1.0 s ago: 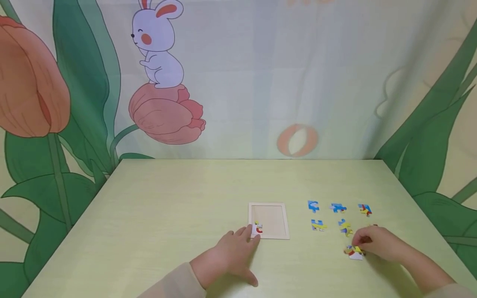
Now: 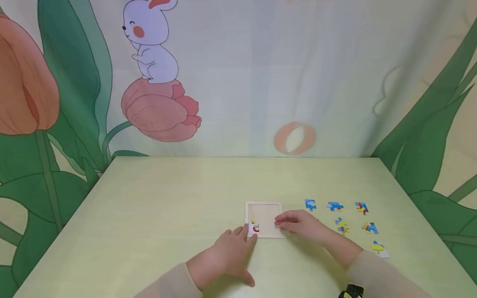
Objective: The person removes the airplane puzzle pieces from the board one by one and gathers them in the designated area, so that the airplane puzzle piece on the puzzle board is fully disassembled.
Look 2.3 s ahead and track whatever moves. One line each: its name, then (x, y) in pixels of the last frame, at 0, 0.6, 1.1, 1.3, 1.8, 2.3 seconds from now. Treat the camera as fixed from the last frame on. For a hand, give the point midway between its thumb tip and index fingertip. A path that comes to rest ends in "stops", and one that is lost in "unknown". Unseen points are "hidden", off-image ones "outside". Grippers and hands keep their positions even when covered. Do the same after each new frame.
white corner puzzle piece with red and yellow print: (253, 228) (253, 228) (254, 229) (254, 227) (269, 227) (291, 234)
right hand: (274, 217) (259, 219) (255, 217) (255, 217) (267, 214) (286, 221)

